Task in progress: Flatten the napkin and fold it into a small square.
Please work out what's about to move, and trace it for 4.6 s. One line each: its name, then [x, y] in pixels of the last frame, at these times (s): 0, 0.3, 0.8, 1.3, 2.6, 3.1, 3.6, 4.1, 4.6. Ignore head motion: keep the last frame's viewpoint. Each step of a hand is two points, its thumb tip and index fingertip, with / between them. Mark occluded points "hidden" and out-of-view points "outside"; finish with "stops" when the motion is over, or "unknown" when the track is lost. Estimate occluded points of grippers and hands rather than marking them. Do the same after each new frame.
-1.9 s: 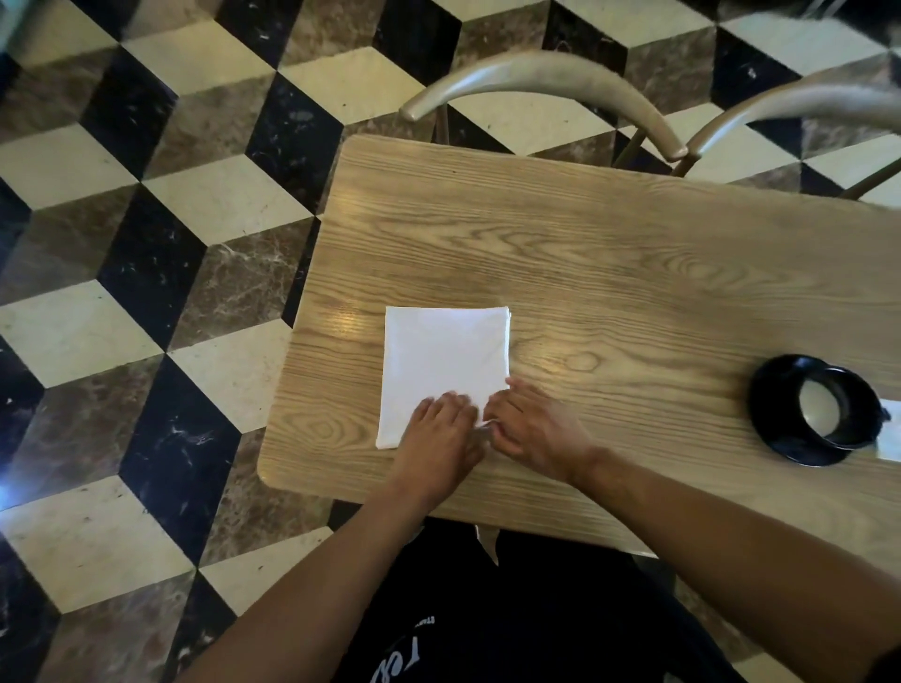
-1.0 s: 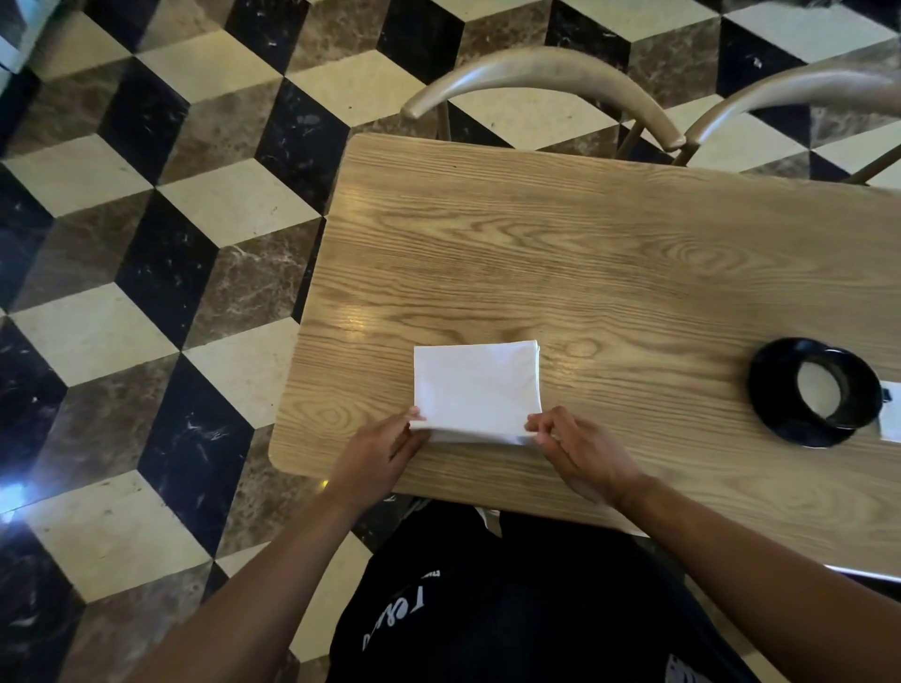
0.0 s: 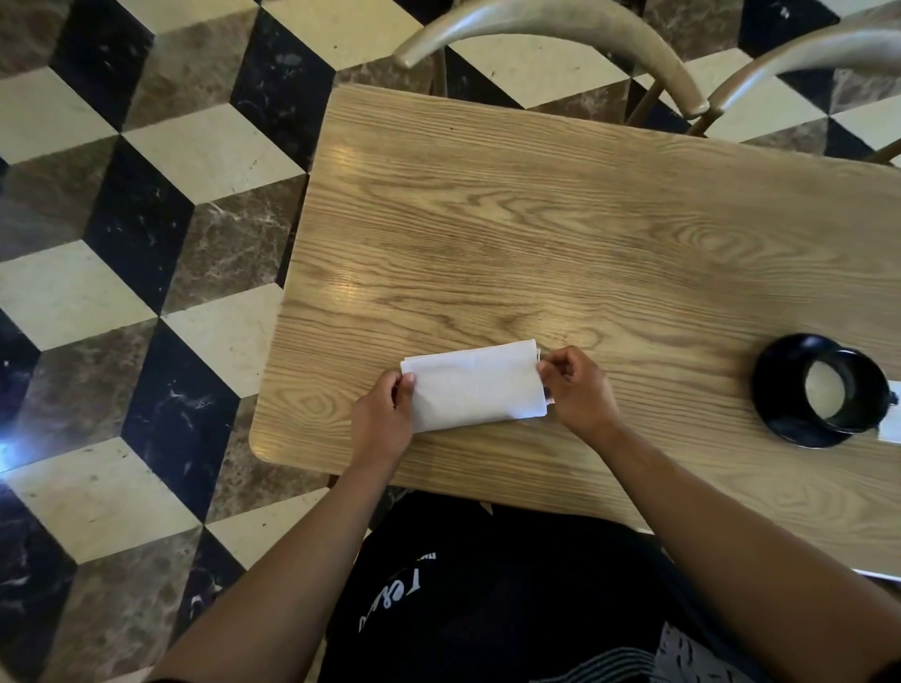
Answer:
white cloth napkin: [474, 386] [474, 385] [464, 381] [471, 387] [479, 397] [475, 404] [478, 402] [467, 402] [464, 388]
left hand: [408, 372]/[406, 397] [412, 370]/[403, 398] [450, 399]/[432, 357] [458, 407]/[435, 356] [476, 454]/[473, 405] [490, 501]/[492, 448] [469, 463]/[474, 438] [454, 437]/[460, 423] [444, 424]/[452, 409]
right hand: [539, 364]/[541, 368] [535, 364]/[541, 362] [467, 384]/[465, 353] [480, 392]/[501, 340] [532, 388]/[543, 375] [534, 438]/[528, 449] [526, 438]/[529, 438] [475, 476]/[480, 400] [492, 426]/[490, 411]

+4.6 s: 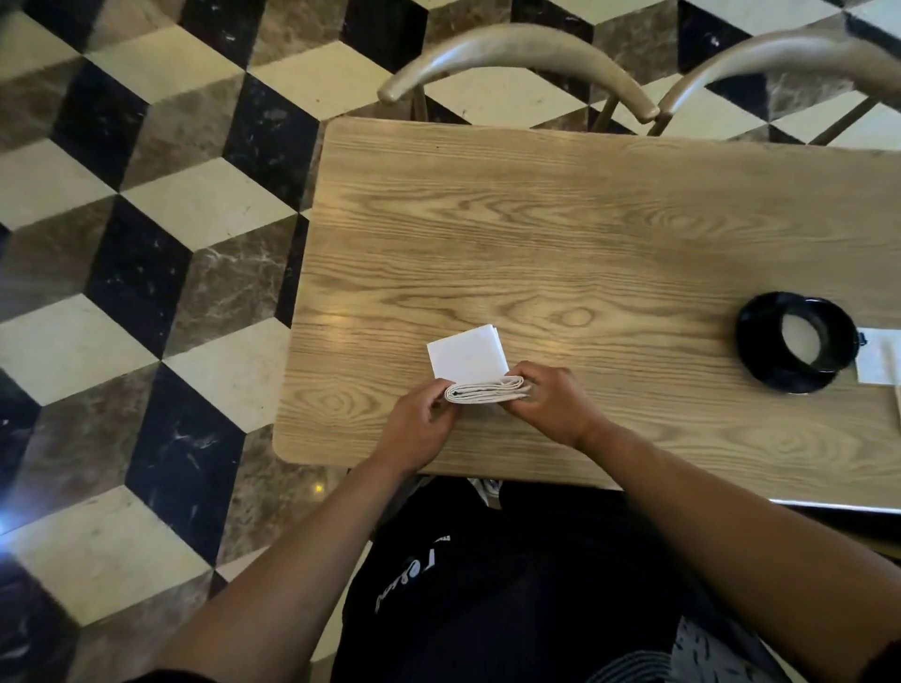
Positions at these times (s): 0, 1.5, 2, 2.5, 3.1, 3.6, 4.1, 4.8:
left hand: [460, 401]/[466, 389] [433, 344]/[423, 369] [457, 388]/[432, 349] [457, 390]/[427, 343] [445, 356]/[423, 317] [385, 353]/[352, 319] stops
right hand: [504, 400]/[501, 387] [490, 327]/[507, 339] [474, 368]/[473, 327] [469, 369]/[472, 321] [471, 337]/[476, 301] [426, 364]/[426, 316] [433, 342]/[438, 297] [404, 353]/[408, 307]

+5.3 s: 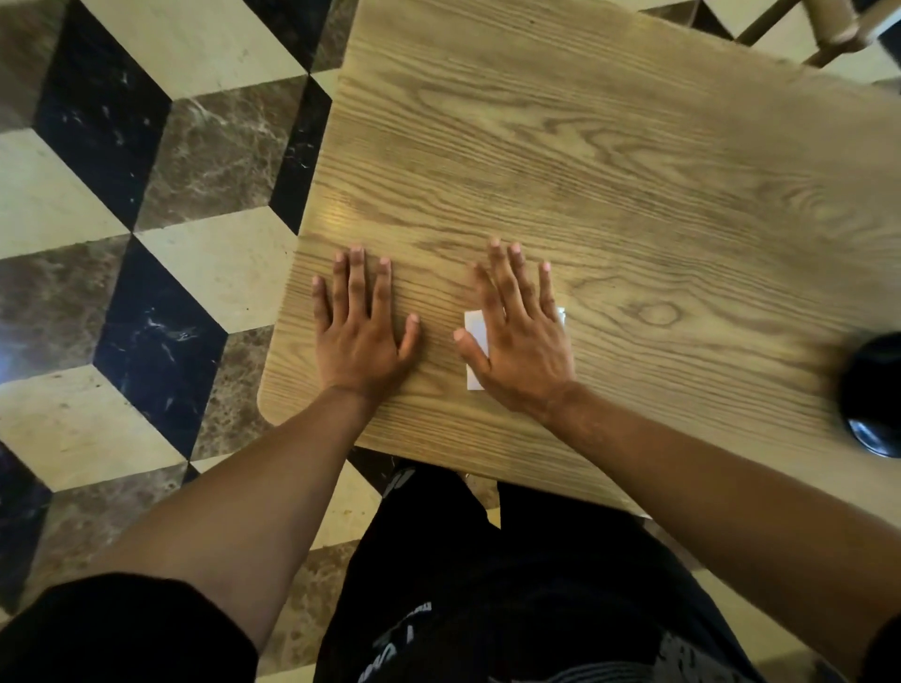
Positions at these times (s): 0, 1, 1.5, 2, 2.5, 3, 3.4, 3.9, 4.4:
white cloth napkin: [512, 349] [515, 350] [510, 388] [591, 415] [725, 424] [720, 409] [751, 371] [788, 354] [790, 354]
left hand: [409, 314]/[374, 258] [458, 342]/[451, 343] [482, 373]/[476, 375] [587, 372]/[586, 368] [734, 395]/[719, 390] [706, 414]/[698, 398] [730, 402]/[717, 353] [745, 385]/[752, 366] [770, 388]/[775, 334]
right hand: [463, 325]/[488, 259] [579, 340]/[571, 345] [553, 381]/[550, 390] [632, 414]/[616, 414] [764, 411]/[731, 408] [751, 416]/[738, 411] [781, 382]/[770, 378] [822, 387]/[810, 370] [798, 414]/[807, 378]

